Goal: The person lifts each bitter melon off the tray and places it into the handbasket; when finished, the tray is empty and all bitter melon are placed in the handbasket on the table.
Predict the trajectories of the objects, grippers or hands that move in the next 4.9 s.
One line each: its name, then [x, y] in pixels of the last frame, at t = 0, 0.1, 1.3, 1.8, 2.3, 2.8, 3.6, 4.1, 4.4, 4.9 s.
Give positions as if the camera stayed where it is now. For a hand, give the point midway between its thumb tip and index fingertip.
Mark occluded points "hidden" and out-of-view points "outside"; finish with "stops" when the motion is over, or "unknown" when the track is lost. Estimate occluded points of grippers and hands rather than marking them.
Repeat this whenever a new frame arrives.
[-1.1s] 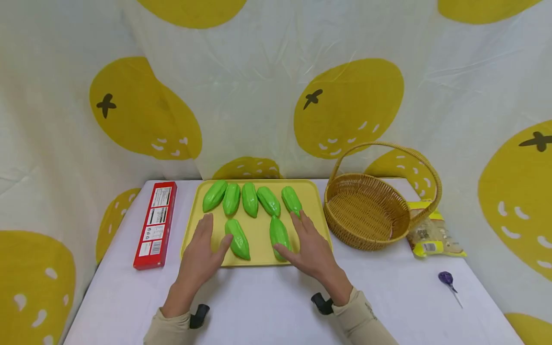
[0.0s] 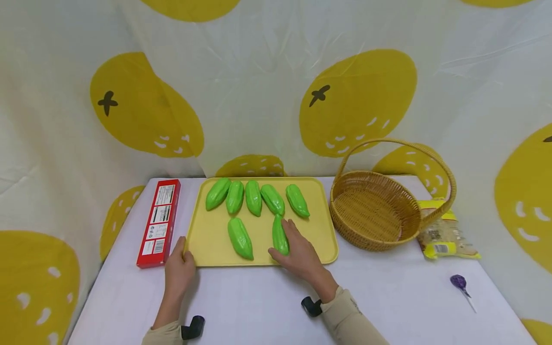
green bitter melon: [279, 235] [280, 235] [278, 232] [287, 223] [304, 212] [336, 199] [354, 193] [348, 192] [345, 195] [341, 196]
right hand: [282, 235] [281, 235] [281, 232] [290, 222] [308, 212] [340, 199] [362, 188] [355, 187] [350, 190] [346, 193]

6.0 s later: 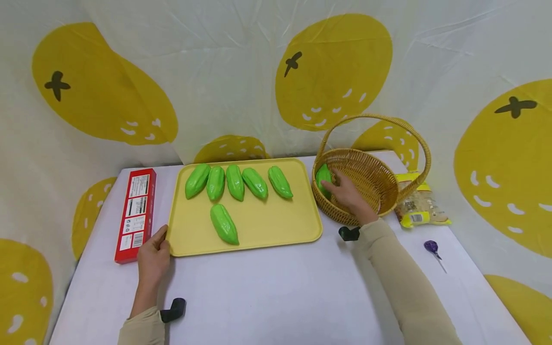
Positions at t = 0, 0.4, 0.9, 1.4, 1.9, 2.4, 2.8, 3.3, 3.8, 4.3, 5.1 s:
green bitter melon: [224, 224] [224, 224] [224, 224] [224, 224] [224, 224] [224, 224] [223, 223] [223, 222] [226, 218] [240, 209] [298, 181]
right hand: [334, 174] [331, 167] [304, 173] [269, 190] [242, 206] [231, 210] [224, 215] [221, 220] [226, 214] [240, 205] [303, 174]

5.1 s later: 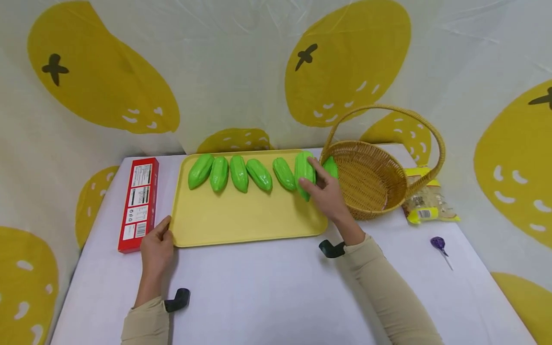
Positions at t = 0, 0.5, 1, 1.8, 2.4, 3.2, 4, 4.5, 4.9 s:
green bitter melon: [304, 174] [334, 169] [349, 168] [347, 177] [346, 180] [351, 182] stops
right hand: [310, 168] [342, 161] [358, 158] [353, 168] [351, 171] [354, 154] [303, 162] [293, 172] [290, 174]

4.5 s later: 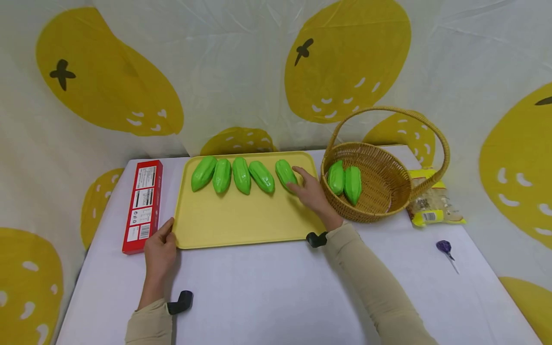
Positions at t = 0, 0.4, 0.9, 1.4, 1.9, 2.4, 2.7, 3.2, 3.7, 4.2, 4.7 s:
green bitter melon: [285, 174] [286, 175] [286, 175] [286, 175] [286, 174] [284, 168] [290, 166] [305, 164] [319, 163] [335, 166] [355, 167]
right hand: [295, 174] [292, 176] [293, 177] [293, 177] [293, 175] [293, 172] [299, 169] [314, 168] [329, 168] [347, 170] [366, 170]

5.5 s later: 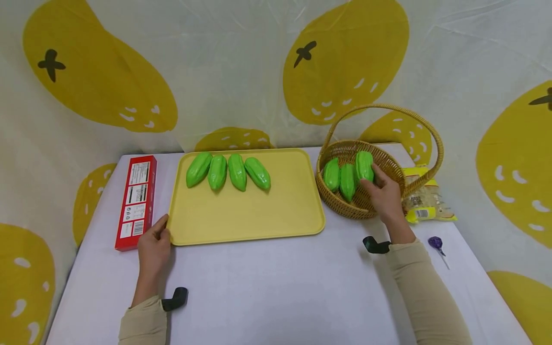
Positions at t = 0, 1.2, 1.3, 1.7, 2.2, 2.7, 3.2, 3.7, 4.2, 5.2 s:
green bitter melon: [365, 168] [358, 173] [358, 173] [359, 173] [365, 180] stops
right hand: [375, 169] [369, 176] [369, 175] [371, 174] [373, 173] [372, 171] [365, 165] [352, 163] [337, 165] [294, 169]

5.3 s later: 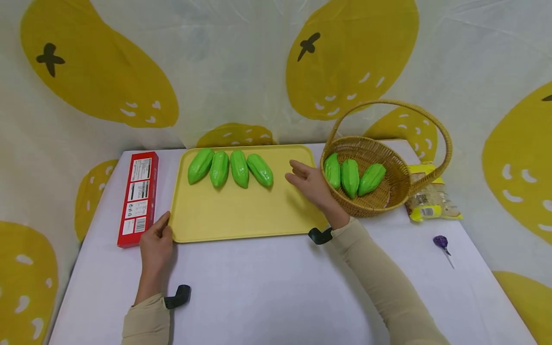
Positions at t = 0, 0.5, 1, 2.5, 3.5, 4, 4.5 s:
green bitter melon: [260, 170] [260, 170] [260, 170] [258, 167] [261, 168] [264, 168] [271, 169]
right hand: [293, 167] [286, 165] [278, 162] [264, 164] [267, 164] [269, 165] [278, 167]

